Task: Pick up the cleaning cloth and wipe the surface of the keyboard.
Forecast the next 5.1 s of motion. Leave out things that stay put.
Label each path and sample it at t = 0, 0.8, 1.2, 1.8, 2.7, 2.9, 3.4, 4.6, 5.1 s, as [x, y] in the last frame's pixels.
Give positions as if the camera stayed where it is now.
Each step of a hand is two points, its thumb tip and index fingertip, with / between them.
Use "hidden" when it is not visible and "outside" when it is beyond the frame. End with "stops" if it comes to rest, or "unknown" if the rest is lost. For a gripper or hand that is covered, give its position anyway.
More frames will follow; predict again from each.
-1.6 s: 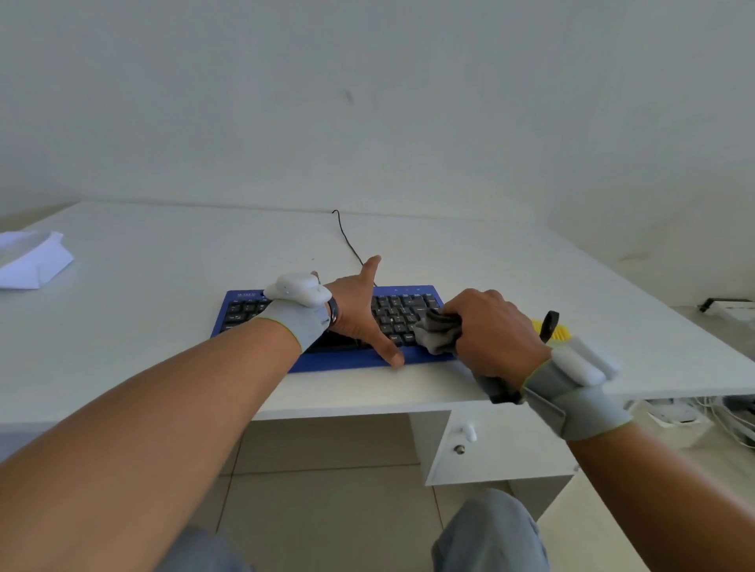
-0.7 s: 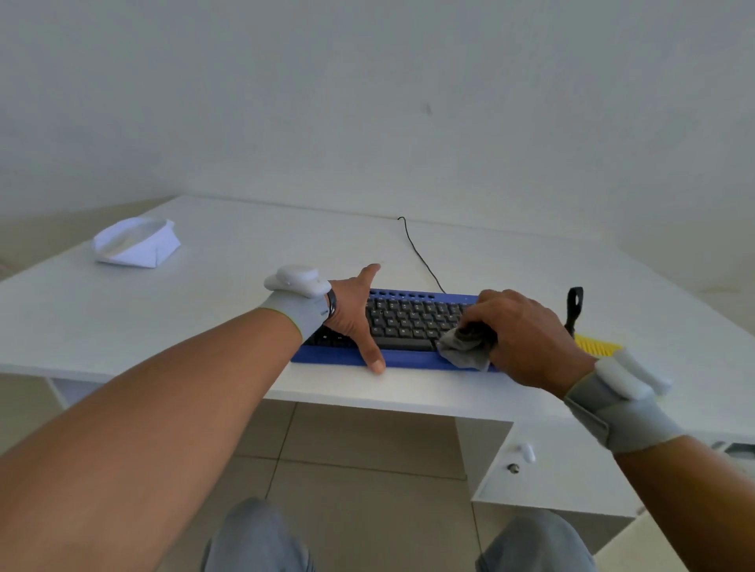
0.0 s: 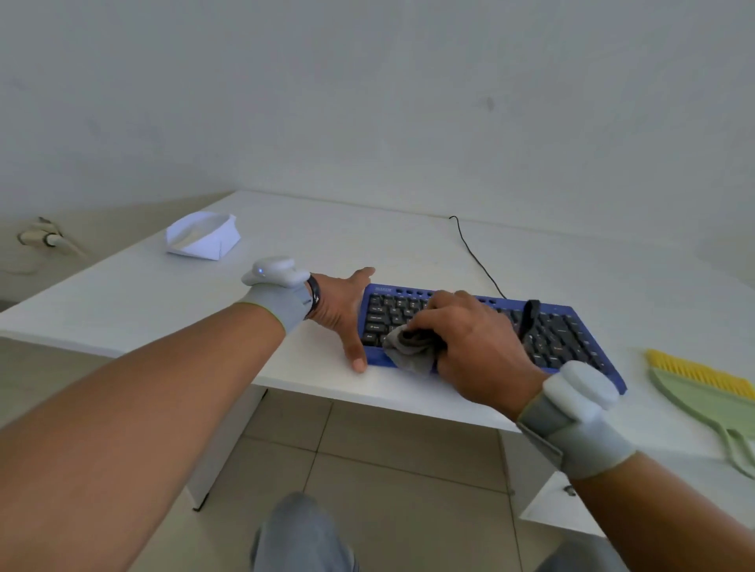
gray cleaning cloth: [414, 348] [420, 342] [385, 308] [389, 315] [384, 286] [382, 286] [383, 281] [419, 282] [391, 289]
left hand: [368, 367]/[370, 266] [368, 361]/[368, 259] [368, 361]/[364, 253] [366, 364]/[349, 265] [366, 361]/[346, 274] stops
right hand: [422, 338]/[406, 321] [441, 331]/[405, 321] [397, 295]/[371, 288] [414, 301]/[379, 300] [398, 272]/[379, 268] [401, 273]/[375, 270] [403, 272]/[385, 277] [439, 284]/[427, 282] [413, 289]/[398, 282]

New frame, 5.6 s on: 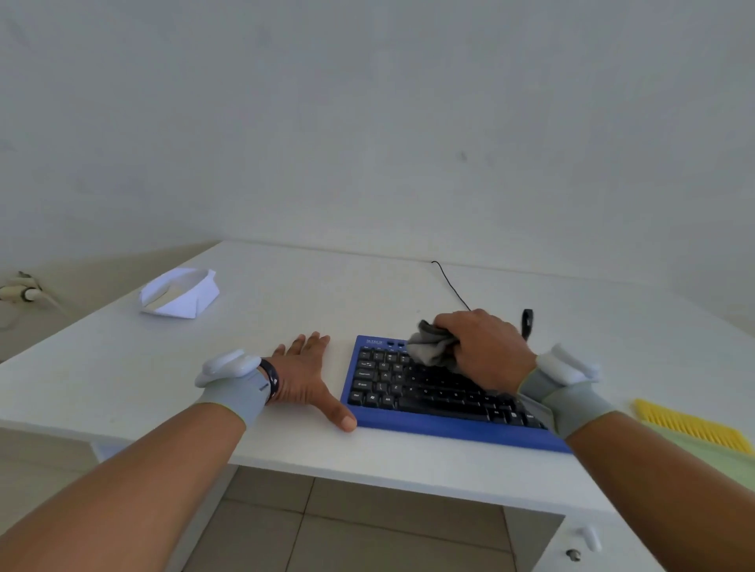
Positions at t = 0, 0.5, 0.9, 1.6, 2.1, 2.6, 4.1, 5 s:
gray cleaning cloth: [433, 344] [468, 374] [522, 373] [524, 356] [598, 337] outside outside outside
left hand: [357, 422]/[326, 335] [356, 424]/[327, 336] [364, 427]/[336, 326] [511, 284]/[498, 319] [548, 272]/[553, 290] [686, 333]/[689, 283] outside/[735, 381] outside/[732, 372]
right hand: [456, 346]/[439, 337] [496, 371]/[465, 357] [544, 379]/[524, 367] [507, 315]/[512, 311] [651, 275]/[631, 282] outside outside outside

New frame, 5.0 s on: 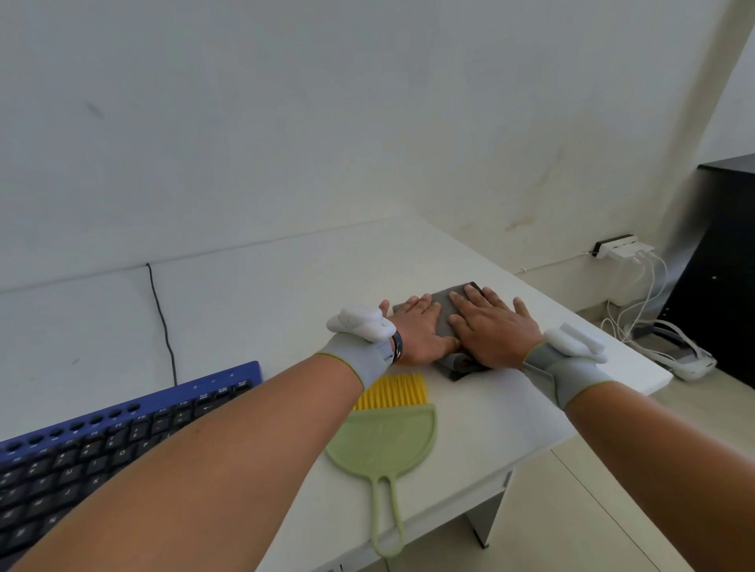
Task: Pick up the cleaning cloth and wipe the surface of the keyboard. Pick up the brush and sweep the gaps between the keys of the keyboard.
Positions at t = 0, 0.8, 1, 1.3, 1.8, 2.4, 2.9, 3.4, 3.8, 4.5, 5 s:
gray cleaning cloth: [448, 327] [464, 324] stops
green brush with yellow bristles: [383, 433] [383, 433] [383, 433] [376, 458] [377, 500] [311, 447] [137, 384] [119, 366] [136, 421] [116, 451] [133, 423]
left hand: [459, 336]/[436, 298] [370, 379]/[384, 372] [352, 427]/[377, 417] [342, 476]/[376, 458] [359, 554]/[358, 513] [272, 431]/[295, 409] outside/[99, 381] [102, 552]/[114, 397] [108, 551]/[118, 412] [104, 558]/[119, 431] [108, 555]/[126, 422]
right hand: [453, 315]/[453, 289] [415, 380]/[398, 367] [422, 452]/[387, 438] [405, 562]/[382, 479] outside/[377, 503] [324, 435]/[348, 436] [134, 380]/[169, 346] [129, 355]/[145, 350] [142, 389]/[150, 377] [129, 405]/[131, 398] [156, 394]/[149, 392]

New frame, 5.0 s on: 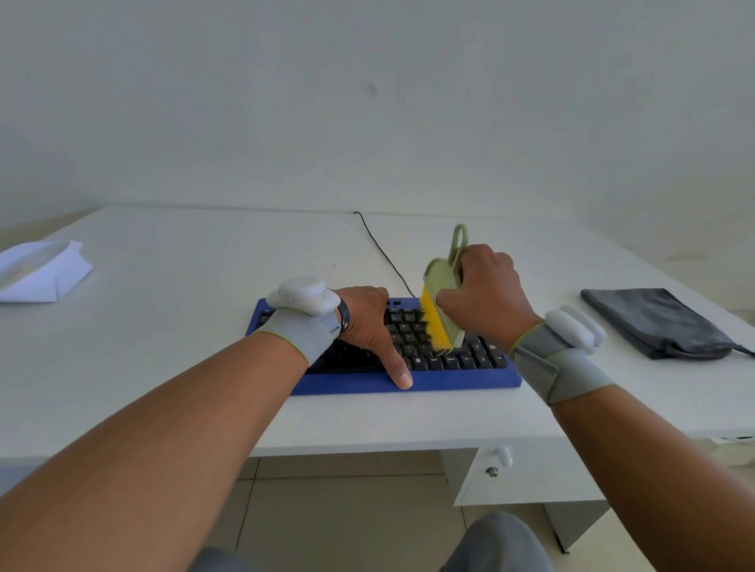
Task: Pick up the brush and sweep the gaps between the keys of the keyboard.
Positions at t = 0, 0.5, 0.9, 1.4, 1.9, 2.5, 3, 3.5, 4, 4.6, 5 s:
green brush with yellow bristles: [441, 303] [456, 278] [474, 312] [464, 285] [494, 306] [490, 335] [482, 273] [496, 337] [484, 292] [493, 285] [501, 321]
left hand: [413, 380]/[389, 311] [431, 370]/[403, 281] [450, 382]/[418, 330] [445, 379]/[409, 308] [446, 376]/[415, 307] [446, 377]/[419, 306] [469, 375]/[426, 300] [473, 379]/[434, 310] [476, 383]/[435, 310] [473, 377]/[432, 304] [475, 379]/[434, 304]
right hand: [451, 290]/[467, 284] [473, 268]/[485, 267] [482, 298]/[499, 291] [478, 279]/[496, 281] [508, 286]/[527, 281] [501, 316]/[513, 307] [498, 266]/[510, 263] [507, 318]/[521, 310] [498, 285]/[506, 278] [512, 277]/[522, 273] [514, 313]/[527, 308]

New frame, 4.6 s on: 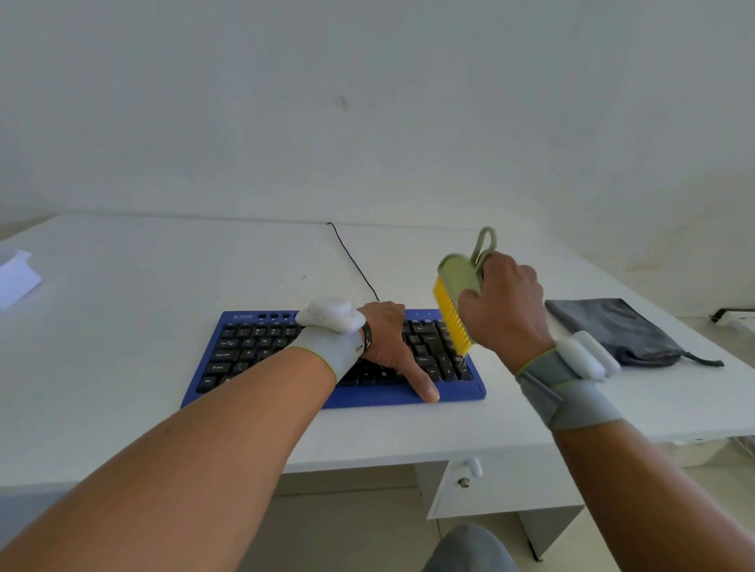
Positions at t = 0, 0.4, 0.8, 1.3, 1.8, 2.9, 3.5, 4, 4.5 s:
green brush with yellow bristles: [458, 297] [466, 334] [476, 296] [481, 344] [428, 336] [437, 363] [424, 361] [420, 336] [483, 345]
left hand: [440, 390]/[401, 316] [441, 392]/[403, 316] [440, 389]/[402, 313] [440, 392]/[403, 317] [362, 406]/[353, 306] stops
right hand: [476, 290]/[485, 285] [479, 326]/[489, 320] [493, 285]/[509, 284] [494, 327]/[507, 321] [443, 332]/[445, 320] [459, 356]/[456, 352] [448, 349]/[440, 344] [443, 332]/[438, 328] [506, 338]/[501, 331]

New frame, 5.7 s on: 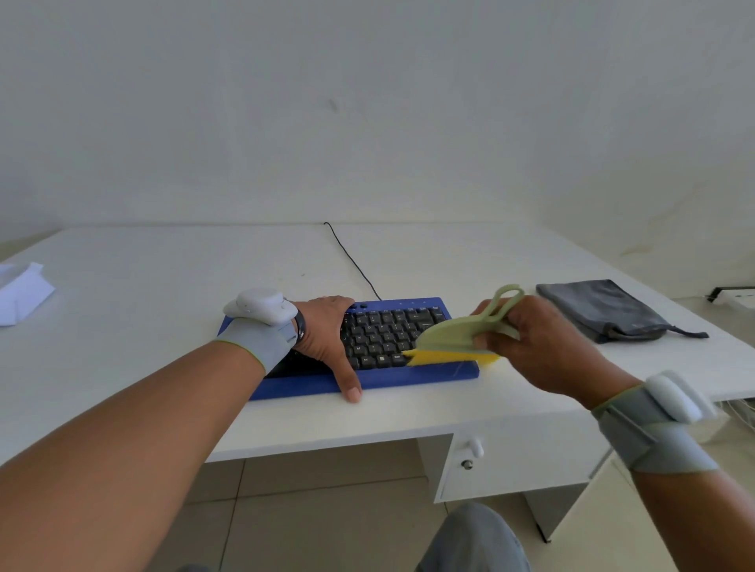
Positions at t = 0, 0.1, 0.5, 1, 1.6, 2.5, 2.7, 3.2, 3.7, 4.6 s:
green brush with yellow bristles: [457, 337] [473, 329] [453, 290] [444, 277] [474, 299] [477, 286] [460, 304] [475, 294] [461, 295] [447, 308]
left hand: [360, 393]/[353, 300] [362, 393]/[353, 302] [435, 376]/[412, 287] [432, 377]/[405, 303] stops
right hand: [478, 336]/[470, 330] [495, 327]/[488, 323] [470, 290]/[470, 293] [455, 271]/[463, 276] [490, 285]/[508, 285] [491, 275]/[505, 283] [472, 286]/[489, 300] [489, 284]/[507, 293] [473, 285]/[486, 288] [458, 296]/[466, 288]

